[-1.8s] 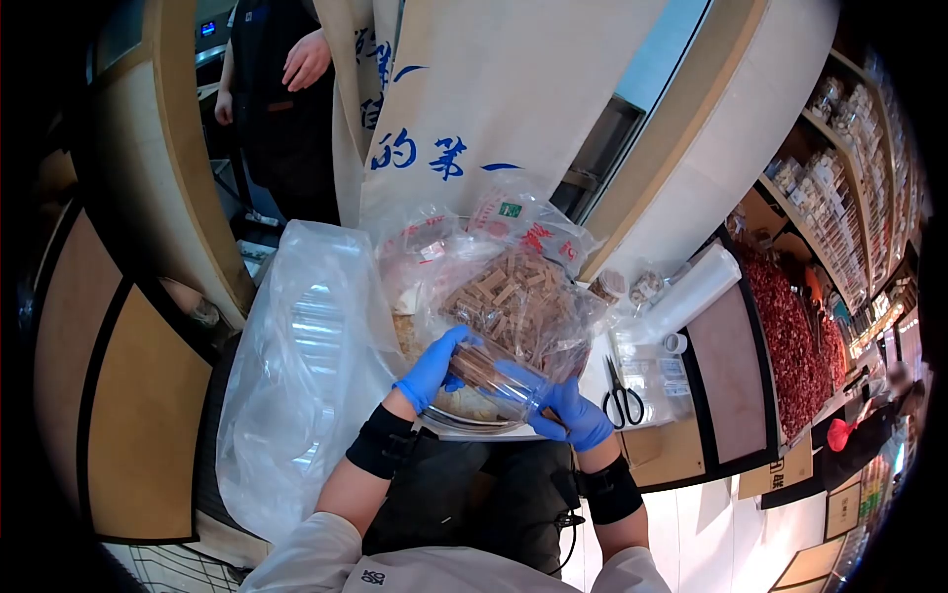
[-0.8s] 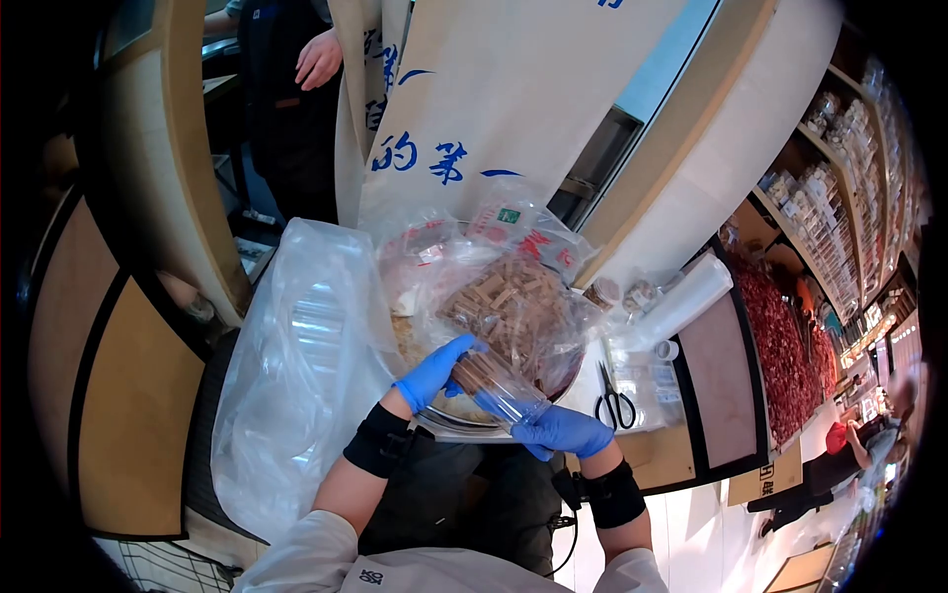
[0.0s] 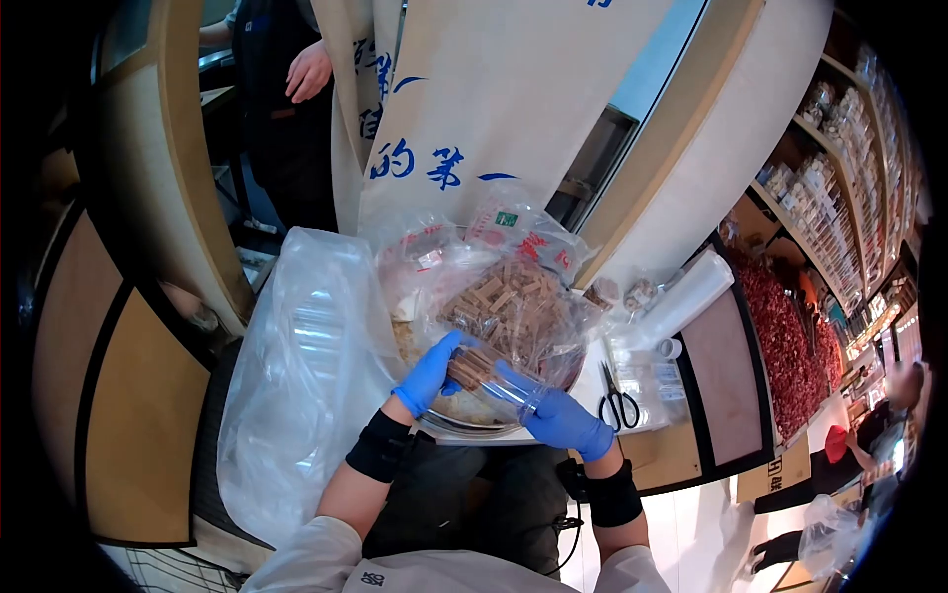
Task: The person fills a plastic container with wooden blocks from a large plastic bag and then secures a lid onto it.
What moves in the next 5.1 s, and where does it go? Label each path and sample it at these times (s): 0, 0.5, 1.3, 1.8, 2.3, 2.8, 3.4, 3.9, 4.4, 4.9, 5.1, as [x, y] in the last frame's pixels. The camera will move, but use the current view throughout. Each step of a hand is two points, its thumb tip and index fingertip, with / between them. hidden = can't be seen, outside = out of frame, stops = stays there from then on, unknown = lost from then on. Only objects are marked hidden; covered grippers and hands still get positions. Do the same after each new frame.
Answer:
left hand: [457, 329]/[480, 345] [459, 332]/[477, 345] [463, 333]/[479, 336] [451, 339]/[454, 327] [473, 351]/[483, 356] [468, 341]/[476, 350] [475, 353]/[484, 363] [464, 342]/[478, 341] [458, 338]/[478, 331] [473, 344]/[480, 330] [475, 345]/[482, 334]
right hand: [524, 408]/[489, 384] [518, 410]/[514, 386] [540, 383]/[547, 379] [537, 394]/[537, 389] [531, 416]/[511, 399] [527, 416]/[514, 406] [533, 429]/[524, 412] [515, 404]/[493, 381] [518, 395]/[487, 377] [522, 393]/[497, 375] [527, 400]/[500, 382]

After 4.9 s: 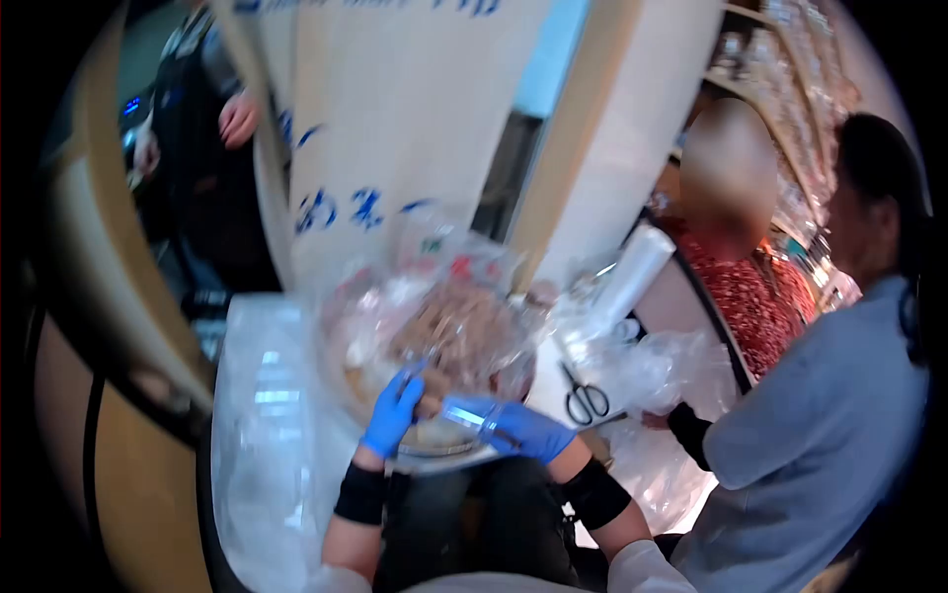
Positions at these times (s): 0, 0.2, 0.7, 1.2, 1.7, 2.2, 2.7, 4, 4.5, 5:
clear plastic jar: [456, 408] [457, 408] [458, 410] [443, 385] [445, 379] [448, 392] [455, 401] [439, 379] [429, 372] [424, 366]
brown wooden stick: hidden [507, 442] [504, 453] [536, 410] [495, 380] [462, 394] hidden hidden hidden hidden
left hand: [418, 376]/[424, 360] [420, 376]/[427, 364] [424, 379]/[430, 365] [404, 363]/[407, 361] [399, 358]/[404, 354] [413, 369]/[417, 358] [423, 377]/[426, 360] [393, 356]/[409, 356] [379, 355]/[403, 354] [374, 352]/[402, 361]
right hand: [473, 412]/[449, 399] [480, 418]/[453, 406] [470, 432]/[450, 413] [536, 377]/[531, 376] [506, 378]/[498, 369] [486, 394]/[472, 382] [484, 423]/[460, 391] [482, 373]/[483, 354] [474, 375]/[473, 345] [471, 378]/[475, 368]

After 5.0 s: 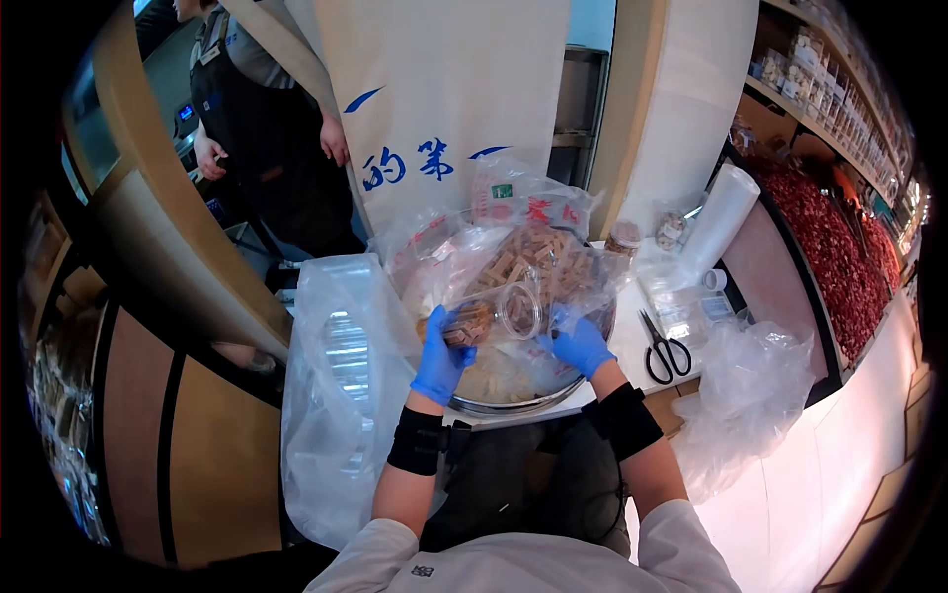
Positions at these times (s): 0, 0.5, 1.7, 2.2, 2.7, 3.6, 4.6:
clear plastic jar: [490, 316] [491, 316] [515, 332] [519, 341] [523, 342] [526, 361] [522, 362]
bunch of brown wooden sticks: hidden hidden [575, 326] [547, 351] [549, 353] [514, 356] hidden
left hand: [437, 303]/[468, 310] [438, 302]/[468, 309] [468, 321]/[474, 304] [479, 327]/[482, 307] [481, 326]/[482, 308] [490, 340]/[498, 315] [488, 337]/[499, 313]
right hand: [544, 328]/[549, 318] [557, 309]/[561, 302] [578, 325]/[578, 314] [565, 343]/[564, 329] [570, 346]/[571, 329] [568, 375]/[537, 346] [546, 382]/[524, 362]

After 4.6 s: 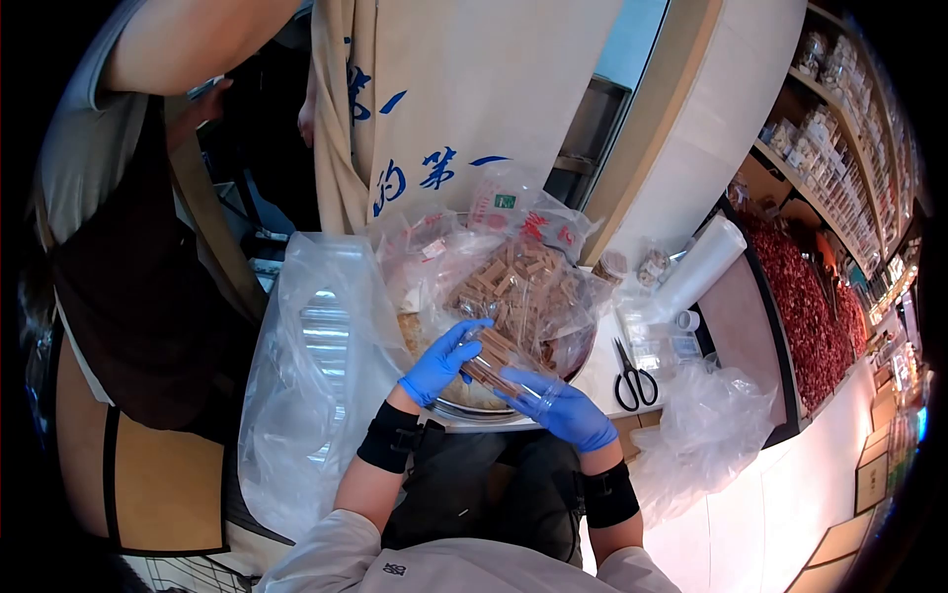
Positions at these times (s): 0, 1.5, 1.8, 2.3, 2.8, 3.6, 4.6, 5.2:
clear plastic jar: [510, 371] [504, 357] [507, 360] [510, 364] [475, 313] [504, 371] stops
left hand: [480, 342]/[490, 320] [469, 325]/[481, 319] [470, 328]/[484, 321] [476, 331]/[491, 325] [420, 297]/[446, 302] [471, 330]/[481, 319] [474, 325]/[491, 334] [471, 321]/[488, 335]
right hand: [532, 393]/[511, 371] [524, 374]/[519, 346] [527, 376]/[519, 348] [530, 382]/[519, 357] [555, 364]/[547, 349] [523, 400]/[502, 376] [541, 422]/[509, 364] [511, 422]/[514, 361]

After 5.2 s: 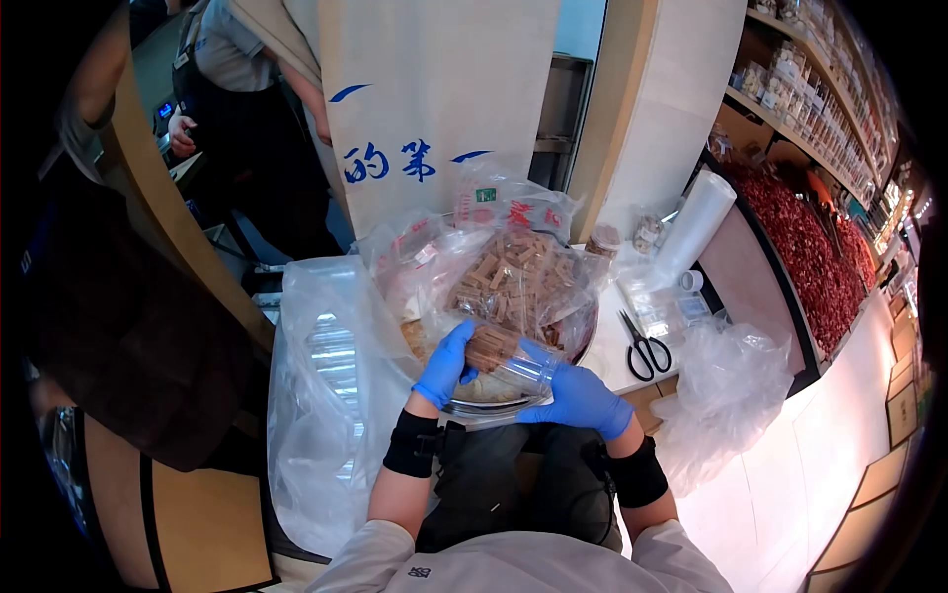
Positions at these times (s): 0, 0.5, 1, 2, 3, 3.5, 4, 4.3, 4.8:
clear plastic jar: [511, 357] [511, 363] [513, 361] [512, 368] [510, 373] [512, 365] [515, 371] [513, 369] [521, 374]
left hand: [469, 319]/[489, 329] [474, 325]/[489, 327] [470, 318]/[488, 334] [477, 321]/[489, 339] [477, 320]/[492, 337] [478, 321]/[490, 343] [485, 322]/[496, 350] [482, 322]/[492, 347] [488, 326]/[500, 350]
right hand: [523, 411]/[516, 351] [520, 427]/[511, 364] [521, 429]/[520, 358] [518, 423]/[507, 363] [508, 442]/[504, 387] [512, 413]/[515, 355] [516, 416]/[514, 353] [520, 414]/[518, 351] [528, 422]/[509, 362]

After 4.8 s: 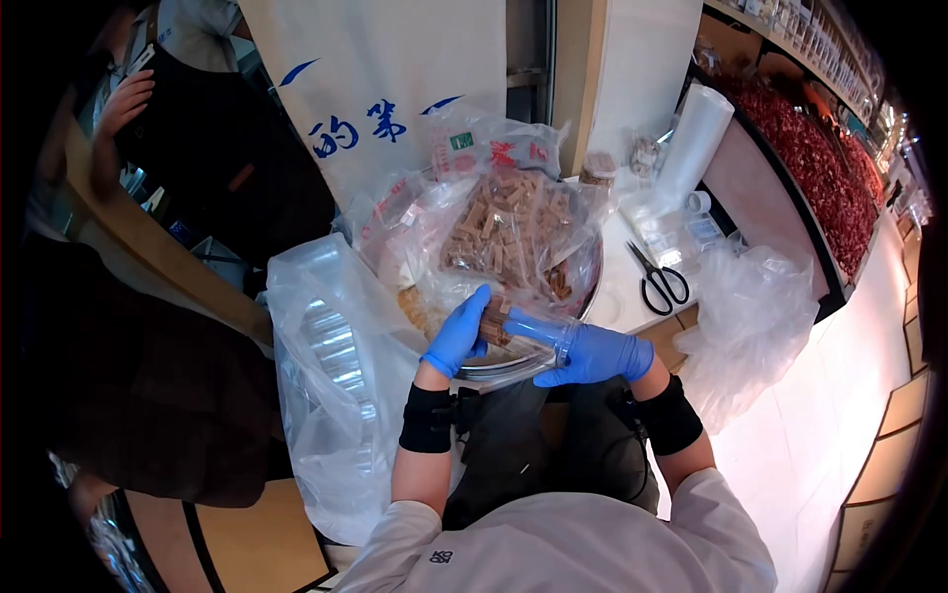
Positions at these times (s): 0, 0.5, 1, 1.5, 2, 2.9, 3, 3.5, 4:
clear plastic jar: [526, 329] [480, 280] [484, 272] [499, 268] [501, 269] [492, 259] [497, 264] [515, 288] [515, 298]
left hand: [483, 282]/[502, 304] [417, 272]/[446, 281] [430, 271]/[455, 267] [456, 282]/[452, 263] [460, 285]/[455, 261] [453, 282]/[445, 259] [453, 283]/[447, 259] [464, 297]/[463, 266] [466, 299]/[473, 271]
right hand: [539, 383]/[509, 320] [559, 256]/[556, 249] [533, 272]/[541, 258] [531, 273]/[550, 256] [543, 263]/[543, 259] [566, 254]/[573, 250] [590, 249]/[596, 242] [575, 279]/[583, 268] [566, 299]/[566, 288]

